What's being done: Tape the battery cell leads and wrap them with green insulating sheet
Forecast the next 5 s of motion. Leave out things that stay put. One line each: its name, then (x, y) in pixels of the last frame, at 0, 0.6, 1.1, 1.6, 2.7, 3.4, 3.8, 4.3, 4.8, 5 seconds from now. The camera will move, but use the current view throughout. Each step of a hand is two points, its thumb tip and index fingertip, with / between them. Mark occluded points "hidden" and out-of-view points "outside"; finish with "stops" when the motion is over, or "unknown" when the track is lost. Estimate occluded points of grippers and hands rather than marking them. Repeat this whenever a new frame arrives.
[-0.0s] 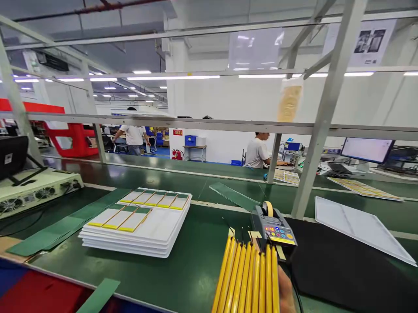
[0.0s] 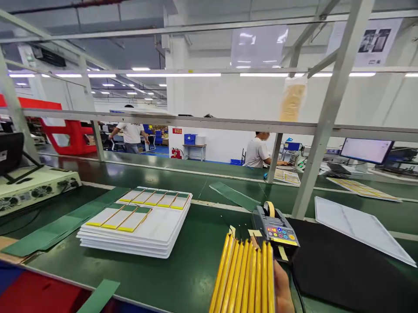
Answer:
stack of yellow-edged battery cells: (244, 276) (215, 252) (214, 254) (220, 249) stops
silver battery cell with leads: hidden (218, 250) (215, 248) (210, 241) (244, 306) (247, 306) (248, 310) outside outside outside
small beige tape piece: (255, 233) (232, 219) (239, 215) (271, 236) (304, 252) (284, 247) (282, 247) (281, 248) (266, 244) (247, 254)
small beige tape piece: (233, 231) (221, 225) (234, 213) (257, 262) (284, 260) (263, 245) (263, 246) (263, 249) (271, 290) (266, 302)
left hand: (238, 274)/(248, 271) (201, 234)/(206, 231) (211, 236)/(208, 238) (212, 239)/(206, 242) (243, 302)/(239, 295) (248, 306)/(243, 301) outside/(242, 307) (249, 312)/(244, 305) outside outside
right hand: (281, 269)/(261, 256) (218, 228)/(235, 225) (227, 240)/(238, 217) (266, 260)/(270, 239) (292, 275)/(305, 258) (263, 289)/(282, 253) (263, 288)/(281, 253) (260, 291)/(280, 255) (275, 284)/(269, 248) (268, 306)/(250, 257)

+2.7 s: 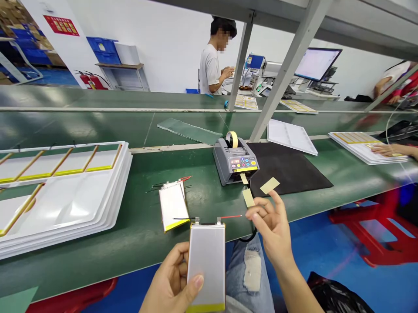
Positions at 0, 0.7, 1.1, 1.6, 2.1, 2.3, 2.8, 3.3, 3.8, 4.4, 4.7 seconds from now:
silver battery cell with leads: (206, 267) (210, 272) (211, 273) (212, 271) (208, 294) (212, 299) (211, 301) (207, 299) (197, 298) (198, 295) (196, 276)
small beige tape piece: (270, 185) (250, 189) (248, 188) (246, 188) (230, 191) (206, 210) (203, 213) (210, 198) (239, 264) (234, 255) (220, 231)
small beige tape piece: (248, 198) (226, 192) (226, 193) (225, 195) (236, 241) (231, 255) (229, 252) (223, 244) (217, 243) (215, 242) (201, 226)
left hand: (205, 270)/(200, 251) (211, 274)/(205, 255) (212, 273)/(205, 258) (213, 270)/(207, 253) (216, 273)/(222, 257) (222, 286)/(230, 266) (220, 289)/(229, 266) (217, 282)/(224, 259) (210, 281)/(217, 260) (212, 278)/(218, 262) (203, 257)/(202, 239)
right hand: (256, 212)/(269, 190) (228, 240)/(248, 196) (227, 240)/(246, 194) (224, 241)/(244, 196) (240, 230)/(234, 195) (233, 252)/(210, 214) (229, 256)/(206, 217) (225, 256)/(214, 202) (240, 275)/(245, 259) (230, 269)/(237, 252) (222, 241)/(224, 216)

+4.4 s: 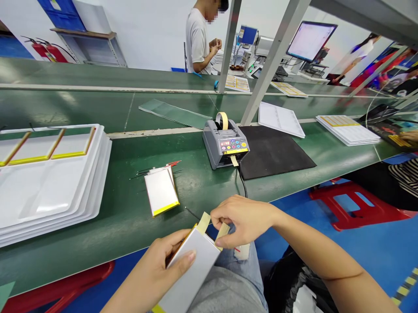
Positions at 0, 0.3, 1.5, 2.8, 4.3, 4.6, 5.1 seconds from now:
silver battery cell with leads: (187, 272) (185, 255) (193, 247) (196, 250) (200, 256) (202, 252) outside
small beige tape piece: (222, 233) (208, 212) (211, 222) hidden hidden hidden hidden
small beige tape piece: (204, 223) (190, 208) (198, 223) (202, 220) (212, 243) (209, 235) hidden
left hand: (201, 255)/(207, 241) (191, 238)/(191, 221) (188, 248)/(189, 233) (196, 249)/(195, 229) (201, 259)/(207, 234) (199, 253)/(200, 221) outside/(105, 293)
right hand: (219, 245)/(225, 230) (210, 221)/(212, 198) (214, 225)/(216, 222) (213, 227)/(211, 218) (210, 247)/(216, 240) (208, 232)/(205, 216) outside/(125, 298)

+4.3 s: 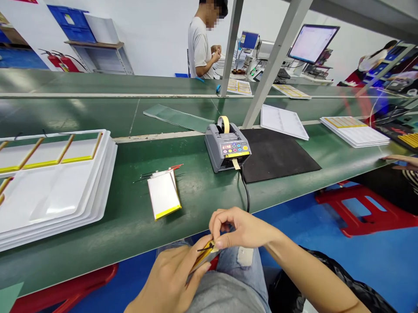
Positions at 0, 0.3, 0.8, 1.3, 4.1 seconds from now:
silver battery cell with leads: (201, 262) (204, 257) outside outside outside
small beige tape piece: (214, 248) (211, 239) hidden hidden hidden
small green insulating piece: (9, 296) (9, 296) (9, 296) (9, 296) (91, 288)
left hand: (202, 264)/(208, 239) (201, 259)/(202, 225) outside/(108, 296) outside outside/(79, 278)
right hand: (211, 252)/(218, 246) (210, 237)/(207, 220) outside/(127, 302) outside outside/(60, 312)

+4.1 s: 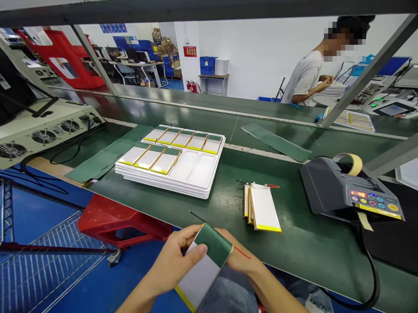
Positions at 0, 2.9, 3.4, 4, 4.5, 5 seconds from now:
silver battery cell with leads: (203, 268) hidden hidden (183, 169) stops
small green insulating piece: (213, 244) hidden hidden (188, 158) stops
long green insulating sheet strip: (276, 142) (282, 135) (269, 168) (227, 285) outside (172, 299)
left hand: (210, 248)/(214, 233) (299, 153)/(297, 150) unknown

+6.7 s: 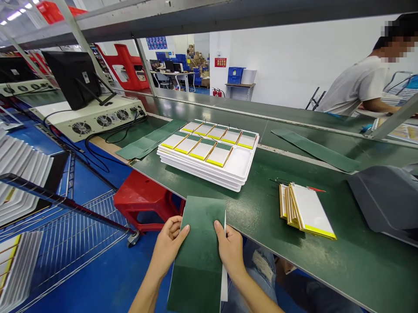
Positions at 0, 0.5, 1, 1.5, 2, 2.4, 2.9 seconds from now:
long green insulating sheet strip: (199, 256) (185, 258) (179, 260) (183, 262) (180, 300) (214, 292) (238, 283)
left hand: (189, 225)/(185, 222) (190, 216)/(193, 222) (190, 213)/(189, 225) (174, 252)/(170, 275) (164, 288)/(159, 311) (208, 269)/(213, 260) (234, 267)/(235, 257)
right hand: (217, 222)/(217, 239) (211, 223)/(206, 247) (204, 231)/(203, 209) (222, 241)/(223, 247) (193, 262)/(198, 267) (226, 268)/(224, 265) (252, 257)/(244, 255)

